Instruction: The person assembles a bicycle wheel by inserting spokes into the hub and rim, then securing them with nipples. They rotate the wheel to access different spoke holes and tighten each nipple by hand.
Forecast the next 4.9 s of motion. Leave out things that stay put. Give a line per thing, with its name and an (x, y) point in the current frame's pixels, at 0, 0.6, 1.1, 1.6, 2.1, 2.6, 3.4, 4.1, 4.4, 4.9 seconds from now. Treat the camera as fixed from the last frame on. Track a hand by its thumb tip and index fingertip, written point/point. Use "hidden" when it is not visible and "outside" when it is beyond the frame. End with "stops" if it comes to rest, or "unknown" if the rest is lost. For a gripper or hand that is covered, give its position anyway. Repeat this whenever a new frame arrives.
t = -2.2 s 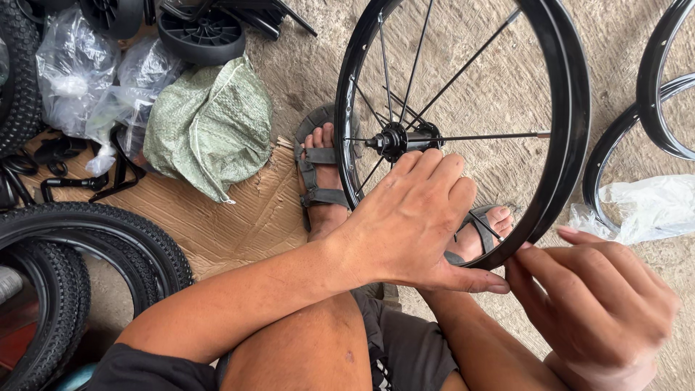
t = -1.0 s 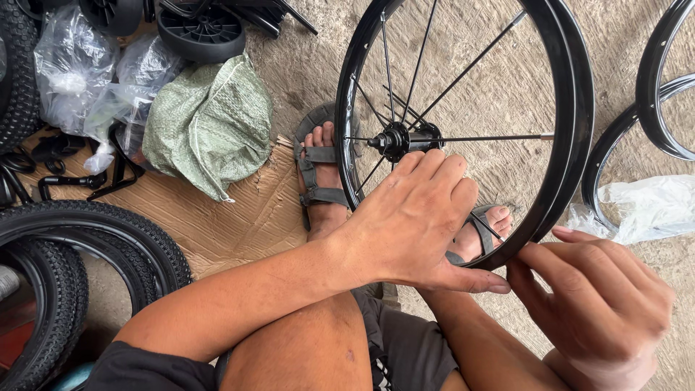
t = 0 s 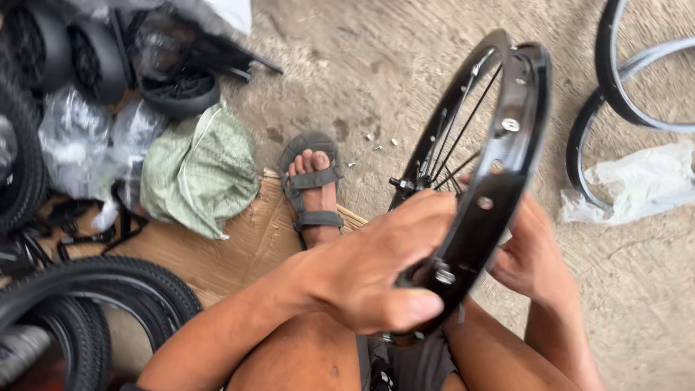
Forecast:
black spoked bicycle wheel: (456, 190) (440, 193) (440, 205) (440, 197) (433, 192) (438, 188) stops
left hand: (439, 305)/(448, 259) (367, 107)/(404, 157) (378, 113)/(387, 126) (431, 194)/(455, 180) (416, 205)/(419, 190) (423, 182)/(419, 184) (425, 174)/(429, 172) (429, 168)/(422, 168) (438, 168)/(435, 163) (443, 164)/(454, 157)
right hand: (477, 225)/(484, 178) (452, 236)/(461, 199) (446, 237)/(457, 225) (440, 218)/(445, 210) (448, 207)/(445, 213) (458, 198)/(454, 193) (482, 171)/(461, 165) (457, 174)/(455, 165) (454, 175)/(454, 166) (453, 173)/(459, 158)

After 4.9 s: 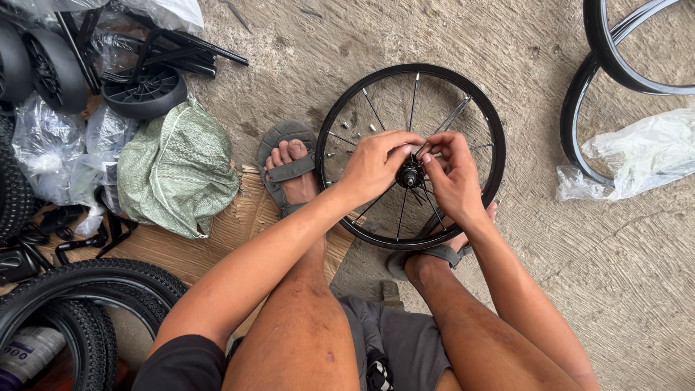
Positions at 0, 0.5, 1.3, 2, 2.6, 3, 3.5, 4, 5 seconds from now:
black spoked bicycle wheel: (409, 169) (405, 167) (409, 166) (408, 163) (409, 163) (406, 166) (414, 170) (413, 166) (423, 155)
left hand: (409, 146)/(420, 138) (409, 140)/(409, 122) (400, 140)/(393, 129) (406, 130)/(403, 116) (401, 128)/(400, 119) (405, 133)/(405, 123) (429, 140)/(438, 120) (431, 134)/(441, 113) (421, 154)/(421, 157)
right hand: (424, 155)/(429, 138) (418, 149)/(433, 131) (416, 141)/(425, 121) (413, 138)/(423, 116) (416, 140)/(424, 119) (418, 148)/(426, 128) (434, 158)/(445, 144) (436, 156)/(436, 147) (443, 172)/(447, 162)

